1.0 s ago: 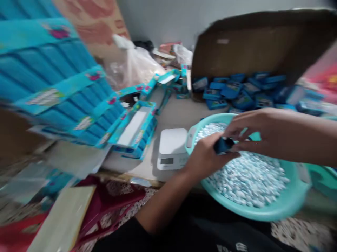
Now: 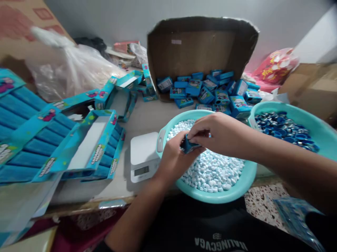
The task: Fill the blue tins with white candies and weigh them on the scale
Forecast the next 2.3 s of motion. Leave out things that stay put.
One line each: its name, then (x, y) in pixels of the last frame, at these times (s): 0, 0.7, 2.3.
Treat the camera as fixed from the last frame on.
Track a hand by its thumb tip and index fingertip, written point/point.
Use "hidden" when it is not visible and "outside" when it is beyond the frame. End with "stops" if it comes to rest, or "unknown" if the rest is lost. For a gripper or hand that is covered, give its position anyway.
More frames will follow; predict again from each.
blue candy tin: (191, 144) (124, 136) (129, 140)
left hand: (203, 147)/(197, 137) (130, 138)/(121, 128) (105, 139)/(132, 132)
right hand: (196, 137)/(191, 143) (192, 174)/(187, 154) (142, 128)/(142, 129)

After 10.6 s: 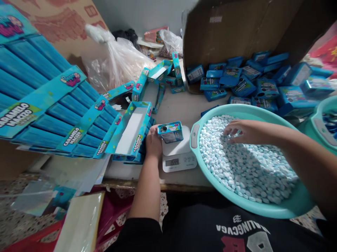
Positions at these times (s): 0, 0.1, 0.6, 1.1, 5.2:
blue candy tin: (171, 132) (171, 132) (167, 125) (132, 92) (143, 108)
left hand: (150, 126)/(162, 127) (144, 128)/(159, 124) (170, 125)/(165, 109) (133, 90)/(124, 75) unknown
right hand: (227, 142)/(224, 136) (227, 140)/(224, 136) (229, 142)/(223, 137) (231, 141)/(225, 136) (241, 93)/(243, 87)

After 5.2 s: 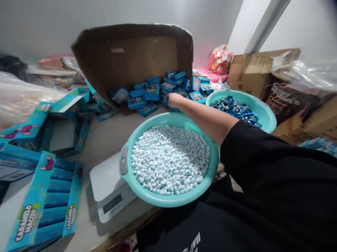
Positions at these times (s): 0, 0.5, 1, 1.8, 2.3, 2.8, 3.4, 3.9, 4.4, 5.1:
blue candy tin: (166, 98) (162, 118) (141, 155) (142, 139) (150, 136) (148, 136) (153, 138) stops
handful of white candies: hidden hidden hidden hidden hidden (168, 143) (165, 115) (161, 119) (161, 121) (163, 126)
right hand: (164, 104)/(165, 99) (173, 116)/(157, 98) (152, 150)/(142, 135) (173, 167)/(161, 142) (172, 166)/(163, 147) (165, 158)/(163, 148) (150, 115)/(158, 106) (146, 112)/(155, 107) (147, 113)/(158, 108) (152, 104)/(150, 106)

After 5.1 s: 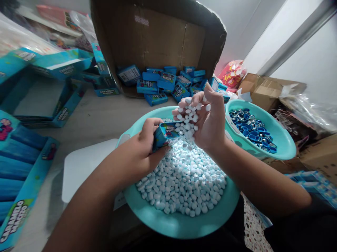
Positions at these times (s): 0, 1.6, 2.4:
right hand: (191, 84)/(178, 90) (183, 128)/(180, 129) (182, 170)/(179, 153)

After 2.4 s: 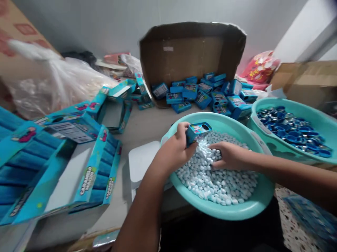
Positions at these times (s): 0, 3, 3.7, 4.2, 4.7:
blue candy tin: (198, 132) hidden (137, 140) (141, 149) (142, 149)

